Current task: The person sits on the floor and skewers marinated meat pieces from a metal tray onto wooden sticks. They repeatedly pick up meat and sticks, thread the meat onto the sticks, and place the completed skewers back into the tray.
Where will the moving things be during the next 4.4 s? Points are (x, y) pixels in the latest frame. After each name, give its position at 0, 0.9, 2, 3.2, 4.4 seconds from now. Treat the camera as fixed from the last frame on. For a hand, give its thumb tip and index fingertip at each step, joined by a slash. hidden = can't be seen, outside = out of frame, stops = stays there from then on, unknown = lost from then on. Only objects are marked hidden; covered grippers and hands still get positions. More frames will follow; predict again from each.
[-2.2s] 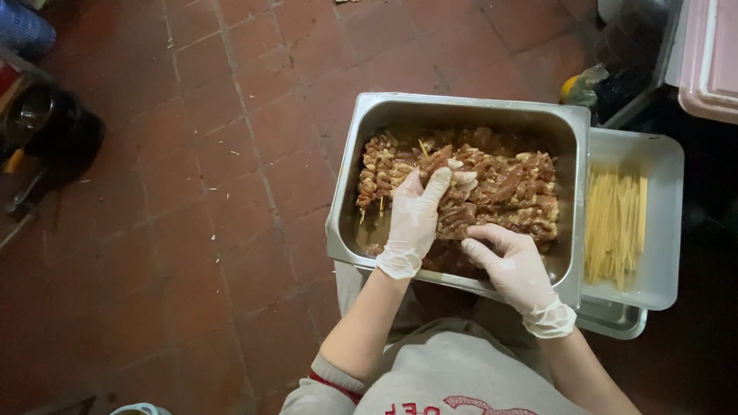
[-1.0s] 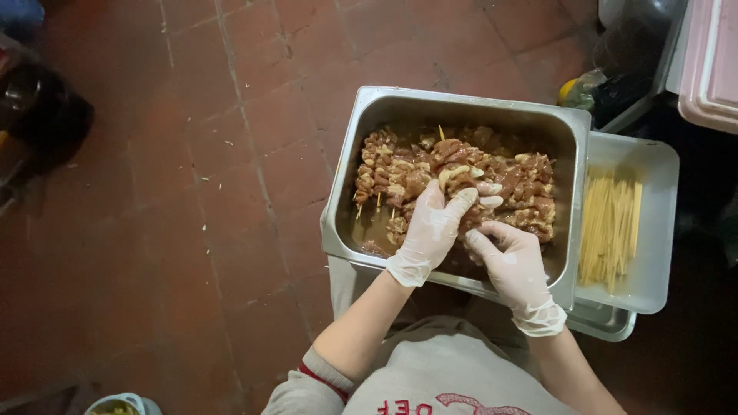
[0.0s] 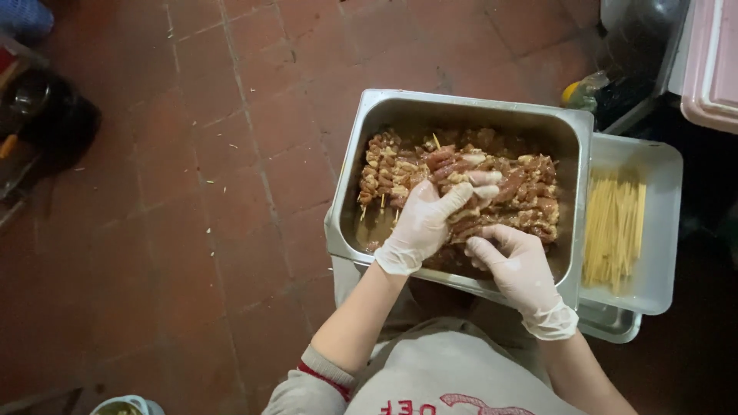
wooden skewer loaded with meat: (457, 190) (451, 206) (567, 192) (490, 198) (473, 213)
small marinated meat piece: hidden hidden hidden (458, 153) (444, 178)
left hand: (475, 184)/(481, 161) (428, 166)/(440, 166) (451, 146)/(466, 134) (453, 166)/(455, 127) (444, 173)/(448, 161)
right hand: (471, 241)/(469, 239) (465, 248)/(459, 245) (567, 245)/(562, 244) (511, 247)/(513, 241) (503, 257)/(506, 246)

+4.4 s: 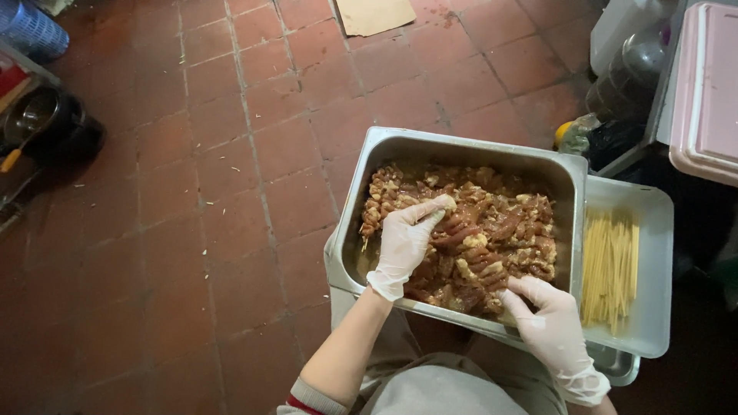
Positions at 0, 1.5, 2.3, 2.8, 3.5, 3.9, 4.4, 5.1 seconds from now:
wooden skewer loaded with meat: (473, 251) (451, 245) (455, 248) (434, 223) hidden hidden hidden hidden
small marinated meat piece: (445, 217) (428, 216) (431, 210) (424, 192) hidden hidden hidden hidden
left hand: (446, 212)/(450, 201) (423, 201)/(427, 198) (447, 215)/(443, 186) (421, 240)/(393, 199) (428, 273)/(436, 253) (510, 253)/(509, 248) (511, 216)/(517, 223) (489, 241)/(497, 221)
right hand: (502, 296)/(505, 284) (478, 284)/(477, 276) (466, 283)/(463, 286) (428, 256)/(438, 284) (595, 260)/(593, 247) (590, 276)/(587, 269) (623, 277)/(620, 267) (689, 288)/(685, 277)

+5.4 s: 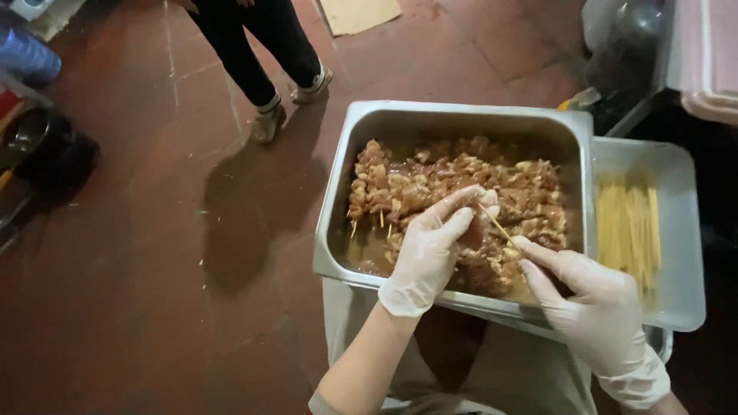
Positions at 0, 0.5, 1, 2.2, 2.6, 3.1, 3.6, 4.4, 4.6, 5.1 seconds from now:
wooden skewer stick: (499, 227) (487, 232) (484, 211) (494, 227) (494, 234) (494, 234) (495, 233) (481, 242) (479, 244) (463, 230)
reddish marinated meat strip: (475, 221) (472, 218) (476, 215) (464, 191) (474, 204) (476, 218) (482, 214) (470, 222) (469, 226) (455, 221)
left hand: (471, 210)/(481, 189) (465, 226)/(481, 194) (467, 207)/(498, 211) (463, 196)/(460, 179) (462, 198)/(476, 192) (463, 205)/(477, 197) (470, 208)/(473, 193) (453, 208)/(468, 193) (463, 223)/(466, 206) (446, 221)/(441, 187)
right hand: (526, 266)/(519, 242) (499, 256)/(495, 234) (503, 251)/(495, 225) (516, 262)/(509, 242) (519, 268)/(511, 248) (513, 264)/(508, 245) (515, 264)/(508, 240) (498, 271)/(492, 255) (495, 272)/(489, 256) (483, 261)/(480, 248)

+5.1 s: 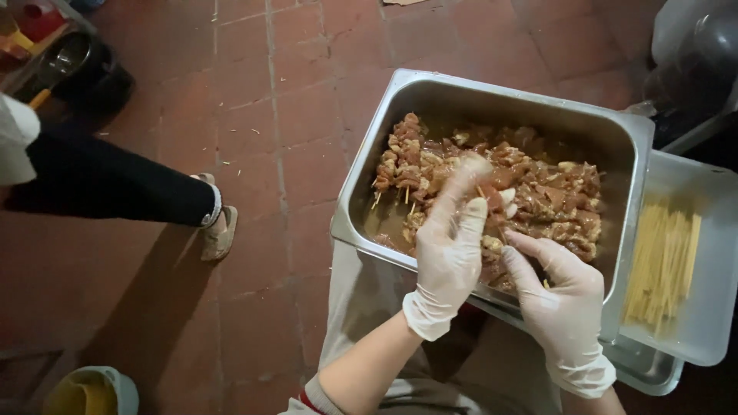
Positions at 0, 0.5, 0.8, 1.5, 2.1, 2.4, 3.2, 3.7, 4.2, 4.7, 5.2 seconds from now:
wooden skewer stick: (494, 217) (503, 222) (504, 223) (530, 187) (525, 192) (502, 211) (502, 220) (507, 216) (505, 223) (500, 230) (497, 248)
reddish marinated meat strip: (491, 203) (499, 211) (511, 230) (540, 226) (538, 229) (525, 245) (522, 246) (524, 248) (525, 255) (525, 264) (530, 272)
brown marinated meat piece: hidden hidden hidden hidden (485, 173) (474, 168) (483, 180) (491, 168) (480, 186) (474, 185) (463, 215)
left hand: (482, 201)/(483, 165) (486, 182)/(513, 194) (507, 204)/(527, 210) (524, 209)/(525, 188) (477, 165)/(496, 153) (477, 172)/(494, 158) (477, 182)/(481, 170) (482, 173)/(476, 153) (479, 183)/(469, 146) (460, 178)/(460, 159) (458, 206)/(466, 191)
right hand: (508, 251)/(508, 238) (514, 256)/(516, 243) (514, 254)/(517, 244) (540, 250)/(543, 242) (541, 259)/(544, 250) (536, 271)/(535, 266) (533, 273)/(531, 265) (533, 276)/(538, 265) (535, 287)/(537, 268) (534, 294)/(536, 278) (544, 303)/(540, 278)

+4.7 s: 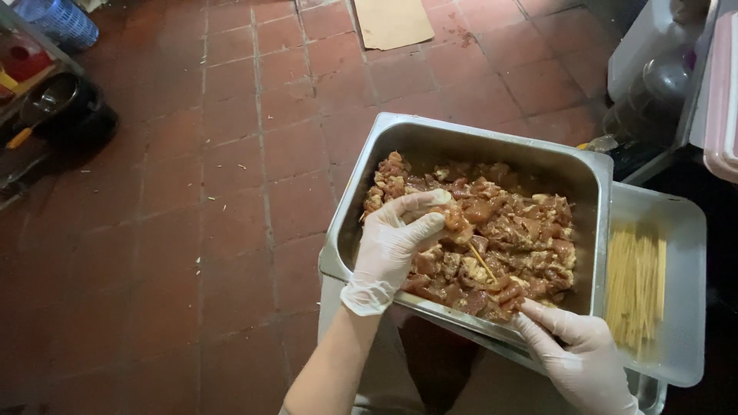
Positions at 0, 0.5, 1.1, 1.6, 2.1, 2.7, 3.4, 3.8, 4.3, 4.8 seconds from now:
wooden skewer stick: (482, 263) (480, 280) (463, 249) (467, 248) (478, 238) (482, 225) (564, 219) (584, 218) (566, 223) (529, 231)
reddish marinated meat strip: (507, 295) (513, 303) (484, 272) (482, 271) (489, 255) (496, 271) (568, 263) (587, 266) (579, 276) (550, 276)
brown marinated meat piece: (454, 222) (446, 251) (447, 214) (460, 212) (469, 217) (492, 247) (569, 231) (585, 243) (575, 252) (541, 253)
left hand: (441, 217)/(440, 199) (441, 243)/(448, 228) (439, 203)/(448, 191) (457, 202)/(464, 187) (477, 227)/(449, 189) (508, 249)/(511, 233) (542, 217)/(551, 209) (548, 206)/(542, 213) (463, 233)/(428, 224) (487, 215)/(472, 226)
right hand: (519, 325)/(519, 309) (528, 333)/(523, 309) (494, 296)/(495, 285) (488, 295)/(487, 286) (496, 278)/(497, 270) (493, 286)/(494, 285) (568, 282)/(556, 279) (585, 283)/(577, 291) (579, 293)/(578, 294) (547, 301)/(542, 297)

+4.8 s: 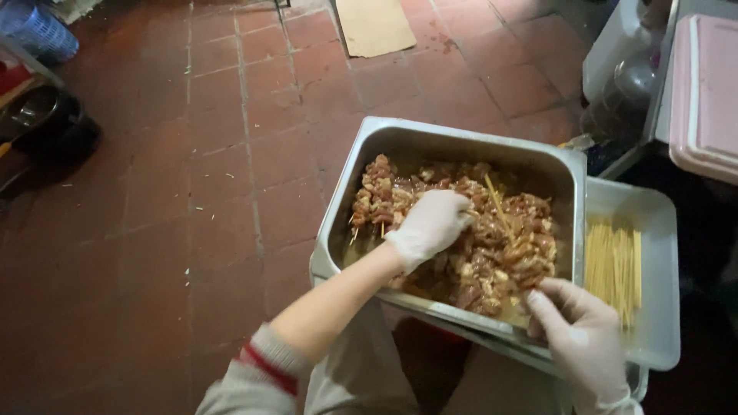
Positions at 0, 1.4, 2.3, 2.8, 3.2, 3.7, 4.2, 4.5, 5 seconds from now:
wooden skewer stick: (510, 231) (489, 251) (481, 255) (473, 256) (468, 225) (454, 222) (471, 211) (514, 205) (501, 220)
reddish marinated meat strip: (530, 272) (511, 284) (507, 287) (492, 288) (486, 264) (471, 262) (502, 253) (523, 247) (519, 259)
brown marinated meat piece: (521, 251) (500, 266) (494, 270) (482, 273) (479, 249) (465, 249) (499, 240) (520, 235) (512, 246)
pale fatty meat piece: hidden (455, 201) (450, 205) (448, 204) (474, 226) (462, 232) (473, 218) (516, 215) (505, 228)
left hand: (470, 216)/(456, 227) (438, 196)/(463, 210) (442, 207)/(445, 189) (437, 205)/(445, 190) (465, 234)/(479, 211) (465, 223)/(485, 228) (485, 229)/(495, 215) (475, 200)/(466, 210) (444, 207)/(460, 176)
right hand: (529, 297)/(524, 293) (518, 304)/(525, 292) (516, 307)/(519, 296) (497, 308)/(499, 295) (488, 286)/(489, 267) (476, 280)/(478, 270) (486, 271)/(479, 277) (517, 264)/(512, 268) (517, 280)/(508, 282)

